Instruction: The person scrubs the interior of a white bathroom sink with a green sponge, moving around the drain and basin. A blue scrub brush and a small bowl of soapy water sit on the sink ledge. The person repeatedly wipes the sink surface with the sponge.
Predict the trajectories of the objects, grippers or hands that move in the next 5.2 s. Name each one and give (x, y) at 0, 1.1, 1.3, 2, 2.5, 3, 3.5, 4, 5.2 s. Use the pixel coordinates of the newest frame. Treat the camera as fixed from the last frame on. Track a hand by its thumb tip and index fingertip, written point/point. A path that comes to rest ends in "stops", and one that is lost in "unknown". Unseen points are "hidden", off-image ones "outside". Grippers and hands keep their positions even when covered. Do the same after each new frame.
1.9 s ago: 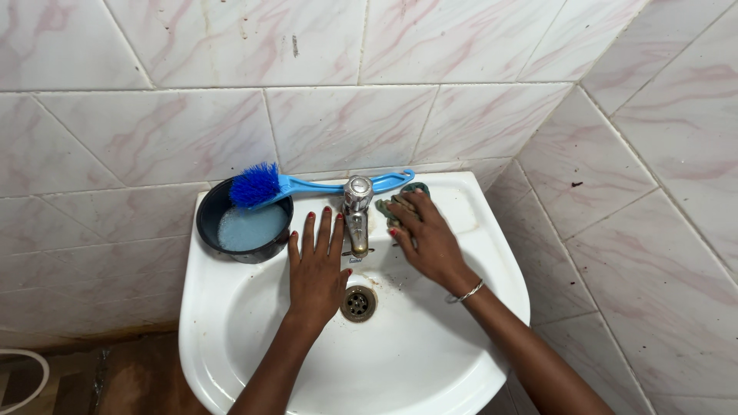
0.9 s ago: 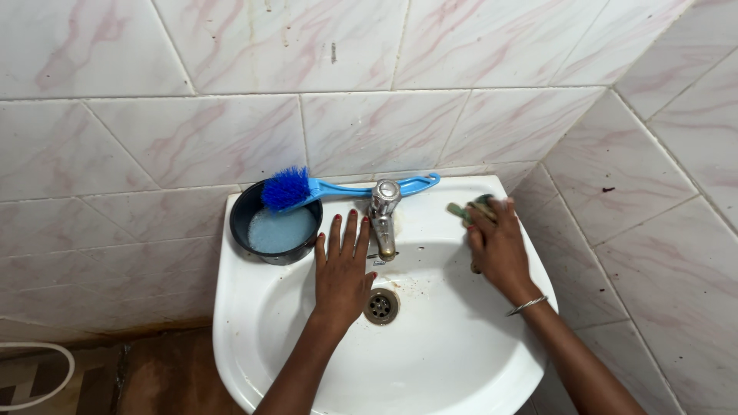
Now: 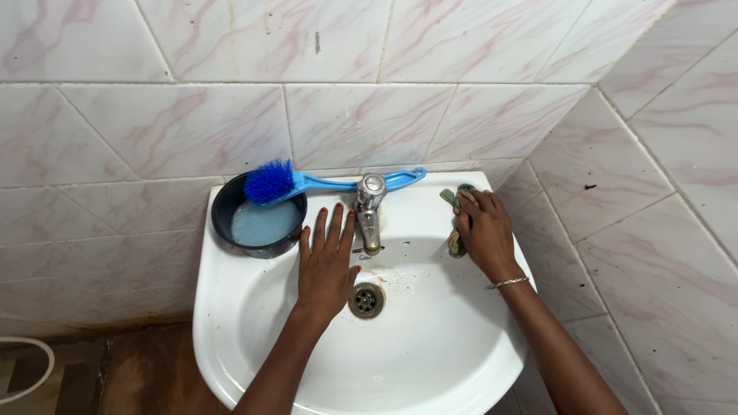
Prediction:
green scrubbing sponge: (461, 207) (457, 199) (436, 195) (456, 203) (487, 243) (423, 193) (448, 200) (480, 238) (451, 202)
right hand: (461, 213)/(460, 196) (454, 211)/(457, 195) (427, 212)/(432, 193) (452, 208)/(452, 195) (485, 257)/(487, 236) (415, 206)/(417, 193) (445, 208)/(442, 194) (481, 247)/(481, 230) (458, 219)/(443, 193)

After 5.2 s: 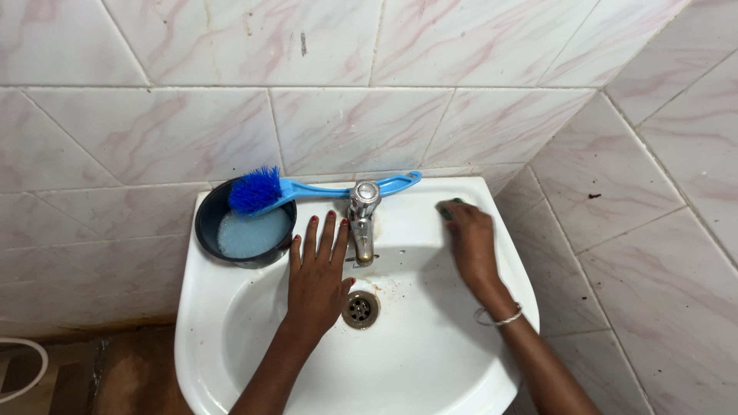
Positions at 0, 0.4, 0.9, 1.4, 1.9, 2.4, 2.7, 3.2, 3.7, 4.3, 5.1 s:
green scrubbing sponge: (451, 210) (446, 232) (385, 215) (436, 238) (433, 239) (416, 197) (451, 199) (459, 268) (478, 210) (479, 265) (467, 238)
right hand: (458, 227)/(443, 200) (455, 264)/(434, 235) (388, 243)/(377, 221) (443, 261)/(432, 236) (440, 256)/(430, 229) (434, 218)/(418, 189) (462, 221)/(446, 194) (477, 262)/(463, 242) (484, 203)/(487, 187) (496, 277)/(472, 249) (465, 262)/(459, 229)

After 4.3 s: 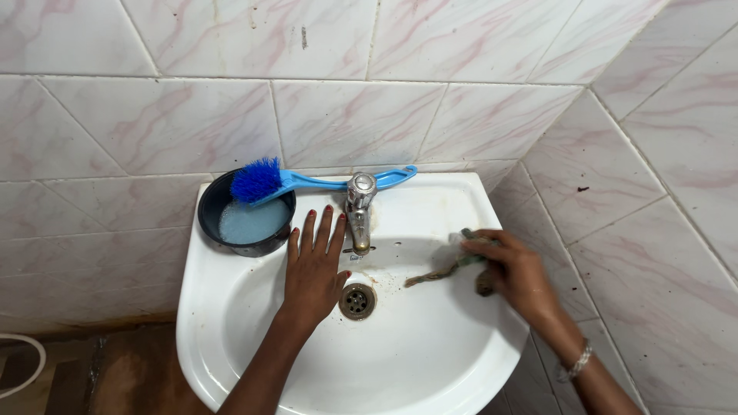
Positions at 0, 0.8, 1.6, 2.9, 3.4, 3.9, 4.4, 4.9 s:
green scrubbing sponge: (470, 256) (460, 231) (491, 253) (481, 242) (473, 227) (496, 292) (469, 223) (497, 275)
right hand: (488, 267)/(464, 241) (458, 255)/(452, 223) (474, 268)/(486, 257) (473, 254)/(473, 233) (468, 237)/(469, 214) (487, 304)/(481, 275) (460, 236)/(464, 213) (493, 288)/(492, 260)

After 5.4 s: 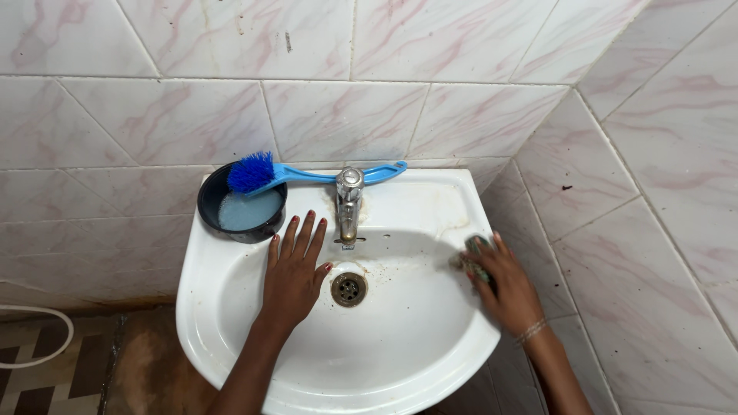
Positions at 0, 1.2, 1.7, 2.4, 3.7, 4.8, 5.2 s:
green scrubbing sponge: (476, 259) (468, 239) (473, 285) (459, 310) (374, 327) (359, 324) (367, 318)
right hand: (473, 274)/(467, 254) (468, 245)/(466, 222) (474, 294)/(476, 260) (463, 323)/(451, 303) (377, 349)/(374, 342) (357, 352)/(365, 340) (359, 352)/(368, 337)

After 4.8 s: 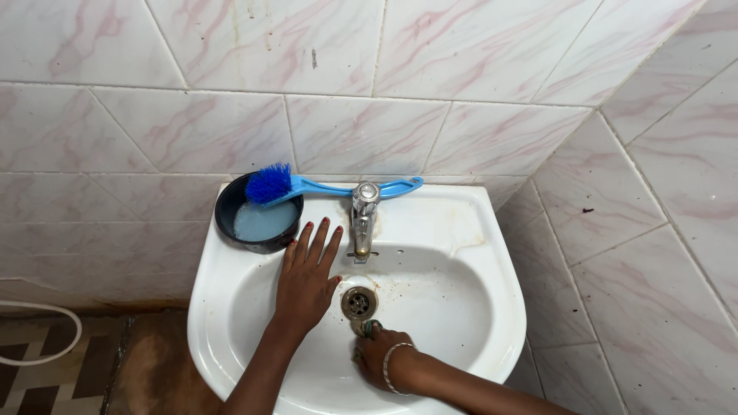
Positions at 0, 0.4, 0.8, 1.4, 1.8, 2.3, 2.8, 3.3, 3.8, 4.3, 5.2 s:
green scrubbing sponge: (367, 332) (374, 326) (402, 325) (336, 366) (424, 269) (378, 351) (410, 299) (401, 307) (325, 343) (384, 316) (421, 294)
left hand: (338, 278)/(339, 228) (340, 276)/(340, 226) (341, 277)/(338, 226) (343, 278)/(338, 227) (341, 276)/(337, 226) (340, 278)/(336, 227) (341, 277)/(338, 226) (341, 280)/(336, 228) (332, 288)/(334, 234) (312, 292)/(318, 242) (307, 291)/(316, 244)
right hand: (364, 361)/(372, 349) (366, 361)/(376, 345) (399, 359)/(408, 352) (349, 387)/(339, 378) (437, 291)/(425, 281) (398, 373)/(397, 375) (419, 343)/(414, 321) (413, 336)/(404, 327) (349, 369)/(331, 356) (399, 346)/(387, 335) (437, 324)/(428, 314)

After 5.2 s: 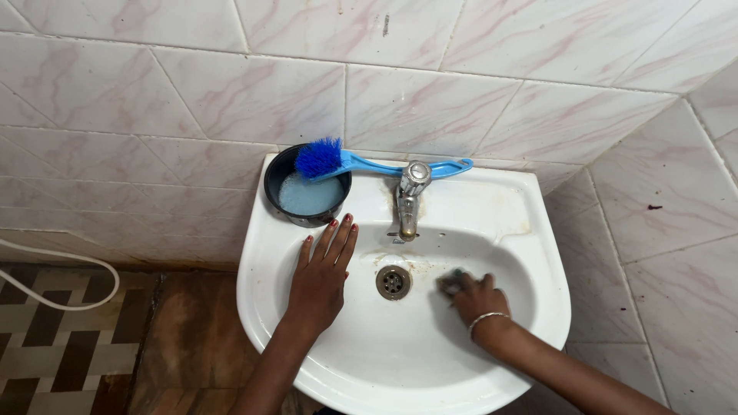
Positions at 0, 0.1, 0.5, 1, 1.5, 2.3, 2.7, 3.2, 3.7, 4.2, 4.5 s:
green scrubbing sponge: (451, 282) (460, 271) (389, 269) (392, 271) (417, 263) (351, 305) (407, 298) (445, 248) (425, 248) (481, 227) (422, 215)
left hand: (342, 273)/(354, 227) (342, 273)/(354, 226) (348, 275)/(354, 227) (350, 277)/(354, 227) (351, 279)/(353, 227) (347, 280)/(353, 226) (351, 279)/(354, 226) stops
right hand: (466, 314)/(456, 303) (475, 303)/(468, 293) (407, 288)/(397, 279) (407, 290)/(404, 284) (424, 285)/(418, 275) (355, 312)/(345, 304) (417, 309)/(418, 302) (456, 263)/(454, 256) (444, 265)/(436, 260) (491, 243)/(478, 218) (429, 238)/(418, 219)

